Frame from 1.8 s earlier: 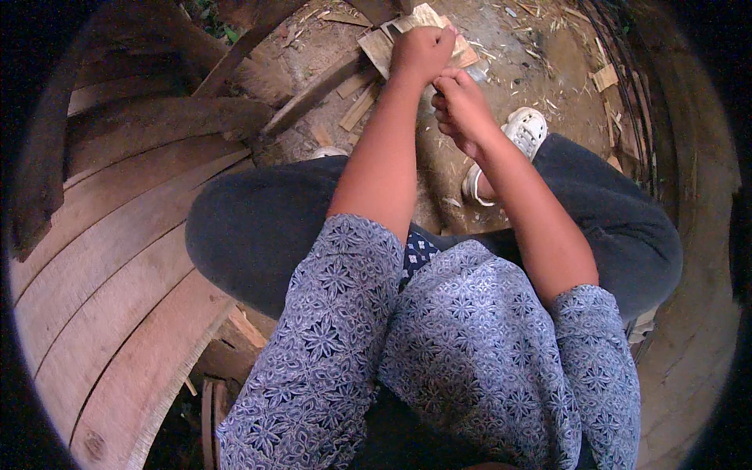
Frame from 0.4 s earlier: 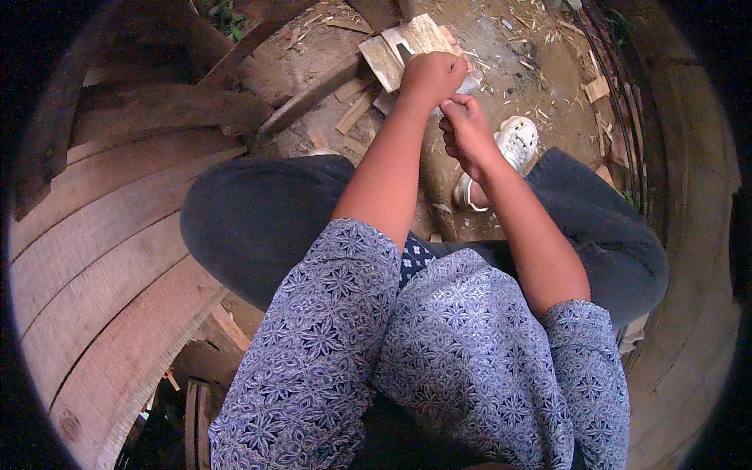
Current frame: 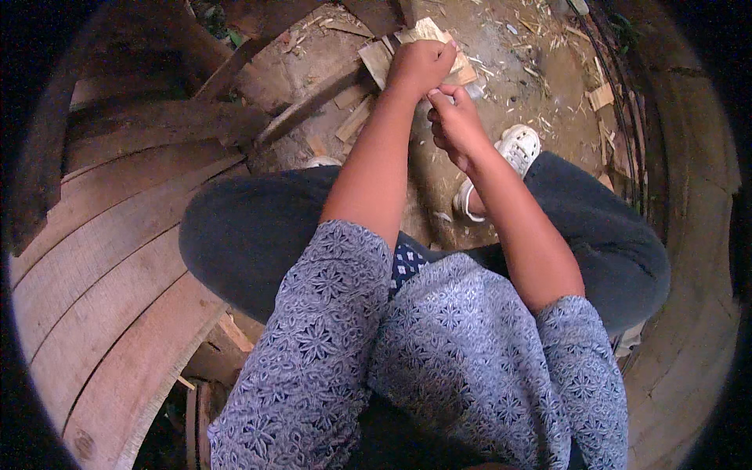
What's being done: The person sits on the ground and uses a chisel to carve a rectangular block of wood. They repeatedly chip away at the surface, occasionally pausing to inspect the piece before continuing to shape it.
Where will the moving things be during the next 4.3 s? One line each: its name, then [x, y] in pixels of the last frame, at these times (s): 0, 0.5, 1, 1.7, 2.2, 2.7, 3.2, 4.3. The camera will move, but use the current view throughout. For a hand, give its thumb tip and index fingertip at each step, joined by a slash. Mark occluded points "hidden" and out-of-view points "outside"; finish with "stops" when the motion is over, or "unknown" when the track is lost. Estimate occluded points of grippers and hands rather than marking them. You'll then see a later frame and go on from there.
blue-handled chisel: [421, 79] [436, 95] [427, 82] [417, 83] [480, 71] [462, 73] [462, 76] [498, 81]
left hand: [455, 46]/[439, 61] [472, 63]/[455, 74] [461, 52]/[450, 63] [452, 50]/[439, 62] [418, 67]/[390, 42] [434, 73]/[404, 43] [434, 94]/[423, 64] [418, 91]/[390, 55]
right hand: [427, 88]/[433, 88] [447, 107]/[449, 108] [440, 95]/[441, 97] [426, 91]/[430, 91] [488, 86]/[488, 88] [466, 89]/[472, 89] [469, 91]/[471, 94] [501, 94]/[497, 103]

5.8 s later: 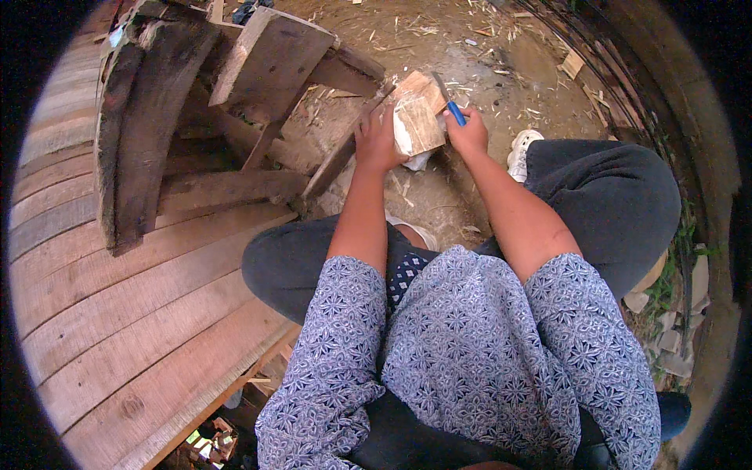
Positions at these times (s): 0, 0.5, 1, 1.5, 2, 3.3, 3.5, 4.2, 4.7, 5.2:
blue-handled chisel: [449, 102] [453, 90] [436, 103] [449, 125] [444, 131] [448, 136] [445, 131] [447, 127] [441, 121] [435, 116]
pale rectangular wood block: [408, 125] [389, 111] [380, 114] [374, 115] stops
left hand: [407, 157]/[391, 102] [396, 140]/[367, 101] [424, 121]/[407, 101] [469, 124]/[453, 124] [449, 149]/[453, 134] [455, 148]/[458, 136] [449, 140]/[452, 131] [455, 141]/[458, 130] [454, 137]/[457, 126] [449, 131]/[451, 119]
right hand: [445, 112]/[461, 112] [452, 102]/[464, 105] [443, 114]/[449, 110] [453, 135]/[460, 139] [448, 144]/[452, 139] [450, 146]/[453, 143] [443, 141]/[448, 137] [452, 140]/[457, 138] [445, 137]/[451, 132] [442, 130]/[448, 127]

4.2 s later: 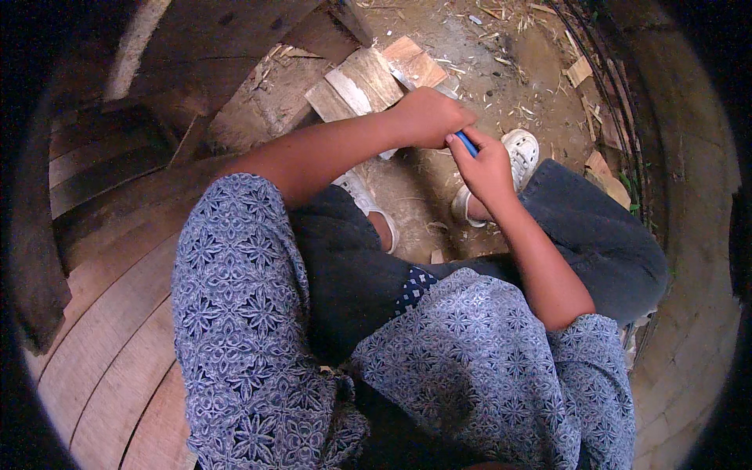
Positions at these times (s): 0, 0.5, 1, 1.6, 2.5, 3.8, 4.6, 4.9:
blue-handled chisel: [444, 119] [438, 110] [432, 104] [440, 103] [471, 75] [439, 98] [428, 97] [431, 93]
pale rectangular wood block: [355, 89] [355, 89] [355, 89] [355, 89] [388, 85] [373, 90] [351, 92] [355, 94]
left hand: [450, 137]/[457, 124] [449, 130]/[454, 118] [444, 122]/[449, 110] [453, 120]/[457, 108] [404, 121]/[359, 75] [380, 105]/[321, 104] [330, 94]/[323, 104] [334, 99]/[321, 104]
right hand: [451, 138]/[454, 134] [446, 134]/[449, 126] [443, 125]/[447, 120] [450, 122]/[453, 116] [477, 90]/[479, 84] [447, 113]/[446, 96] [436, 116]/[427, 91] [441, 109]/[429, 89]

